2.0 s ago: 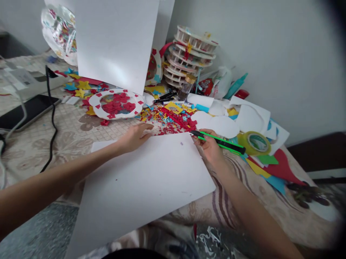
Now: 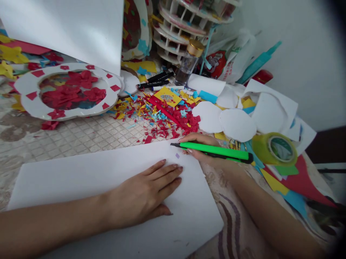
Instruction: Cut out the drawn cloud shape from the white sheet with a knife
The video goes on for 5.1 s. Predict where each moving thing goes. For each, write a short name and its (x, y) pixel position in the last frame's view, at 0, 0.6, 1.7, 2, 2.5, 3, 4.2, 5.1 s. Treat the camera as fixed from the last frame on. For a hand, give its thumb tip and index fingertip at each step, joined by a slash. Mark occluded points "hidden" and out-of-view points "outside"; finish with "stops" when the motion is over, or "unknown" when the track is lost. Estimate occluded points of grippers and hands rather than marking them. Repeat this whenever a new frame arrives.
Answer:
green and black utility knife: (213, 152) (218, 153) (227, 169) (240, 169) (241, 173) (243, 170) (243, 170) (232, 173)
large white foam sheet: (116, 205) (116, 203) (116, 201) (117, 197) (125, 194) (124, 196) stops
left hand: (174, 214)/(183, 182) (174, 214)/(184, 182) (169, 208)/(182, 182) (170, 207)/(182, 183) (170, 201)/(184, 181) (170, 201)/(184, 180) (166, 197)/(181, 179) (167, 198)/(181, 180)
right hand: (188, 151)/(180, 143) (192, 152)/(184, 145) (200, 161)/(194, 153) (211, 158)/(208, 150) (212, 160)/(210, 151) (215, 159)/(212, 151) (219, 160)/(213, 151) (205, 162)/(198, 155)

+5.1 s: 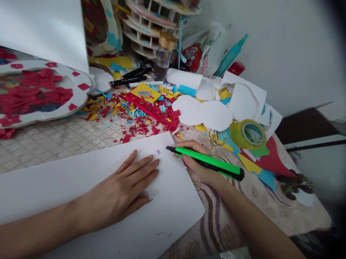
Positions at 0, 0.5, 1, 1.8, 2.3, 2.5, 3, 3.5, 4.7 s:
green and black utility knife: (206, 161) (204, 160) (203, 161) (211, 154) (215, 155) (236, 192) (234, 213) (232, 236) outside
large white foam sheet: (97, 201) (97, 201) (97, 201) (96, 206) (77, 239) (75, 239) (79, 230) (77, 230) (73, 232)
left hand: (148, 194)/(161, 174) (149, 194)/(161, 174) (149, 194)/(161, 173) (149, 194)/(159, 178) (144, 240)/(156, 204) outside/(156, 235) outside/(155, 242) outside/(154, 241) outside/(154, 241)
right hand: (182, 154)/(176, 148) (180, 154)/(173, 147) (181, 155)/(173, 148) (190, 149)/(187, 143) (196, 149)/(193, 143) (206, 175)/(203, 162) (202, 191)/(200, 177) (199, 201)/(197, 192) (195, 221)/(197, 210)

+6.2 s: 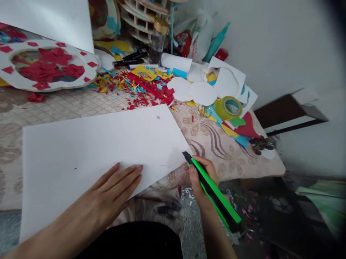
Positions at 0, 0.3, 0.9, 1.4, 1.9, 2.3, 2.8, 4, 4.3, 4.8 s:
green and black utility knife: (212, 191) (216, 197) (216, 198) (209, 209) (201, 179) (201, 175) (201, 168) (205, 165) (187, 171) (179, 173)
large white foam sheet: (105, 158) (113, 157) (114, 159) (117, 161) (118, 161) stops
left hand: (125, 198)/(147, 181) (134, 195)/(155, 178) (104, 161)/(109, 138) (106, 163)/(110, 137) (106, 163)/(108, 140) (106, 162)/(108, 140) (106, 160)/(105, 140) (108, 162)/(107, 140) (107, 163)/(107, 140) (105, 161)/(106, 140)
right hand: (191, 167)/(193, 159) (194, 170)/(195, 163) (194, 169)/(195, 164) (188, 179)/(190, 169) (178, 178)/(169, 173) (177, 176)/(167, 174) (180, 174)/(170, 172) (182, 171)/(174, 165) (163, 177)/(153, 172) (155, 175)/(145, 170)

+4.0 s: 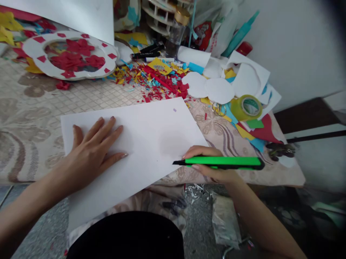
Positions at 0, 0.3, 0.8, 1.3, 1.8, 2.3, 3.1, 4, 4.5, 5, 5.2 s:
green and black utility knife: (219, 163) (199, 167) (191, 168) (190, 174) (193, 175) (196, 193) (201, 159) (201, 156) (207, 157) (210, 153) (198, 161)
right hand: (194, 166)/(186, 160) (173, 170)/(165, 164) (166, 167)/(157, 161) (165, 168)/(155, 163) (169, 170)/(160, 164) (170, 178)/(158, 172) (178, 168)/(168, 164) (178, 167)/(169, 164) (186, 166)/(176, 163) (185, 155)/(180, 149) (172, 157)/(167, 149)

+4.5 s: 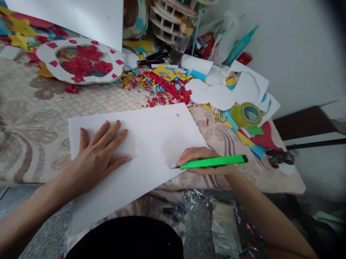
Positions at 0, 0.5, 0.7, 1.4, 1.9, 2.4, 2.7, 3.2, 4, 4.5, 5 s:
green and black utility knife: (211, 163) (213, 159) (201, 166) (184, 181) (184, 185) (184, 186) (187, 190) (196, 182) (198, 190) (188, 182) (176, 179)
left hand: (126, 152)/(127, 132) (111, 161)/(121, 141) (112, 168)/(122, 151) (115, 168)/(123, 151) stops
right hand: (189, 171)/(180, 167) (188, 160)/(184, 153) (176, 161)/(171, 153) (160, 169)/(153, 161) (161, 171)/(153, 163) (161, 171)/(152, 164) (165, 175)/(155, 168) (171, 175)/(163, 167) (175, 178)/(162, 174) (164, 170)/(157, 162) (154, 164)/(148, 156)

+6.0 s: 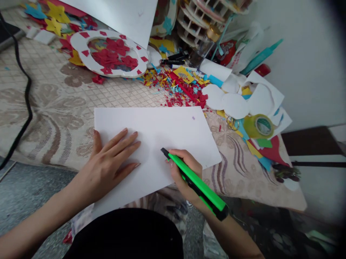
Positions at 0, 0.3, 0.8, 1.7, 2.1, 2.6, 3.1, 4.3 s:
green and black utility knife: (195, 182) (194, 183) (193, 182) (198, 194) (194, 177) (189, 173) (186, 180) (205, 181)
left hand: (134, 161)/(141, 146) (135, 161)/(141, 146) (135, 162)/(141, 145) (135, 162)/(142, 146) (135, 162)/(142, 146) (135, 162)/(142, 146) (135, 162)/(142, 146) (125, 142)/(128, 126)
right hand: (173, 163)/(169, 154) (173, 164)/(169, 155) (172, 163)/(168, 154) (175, 173)/(172, 164) (173, 159)/(171, 150) (170, 154)/(168, 146) (167, 157)/(166, 149) (181, 164)/(178, 156)

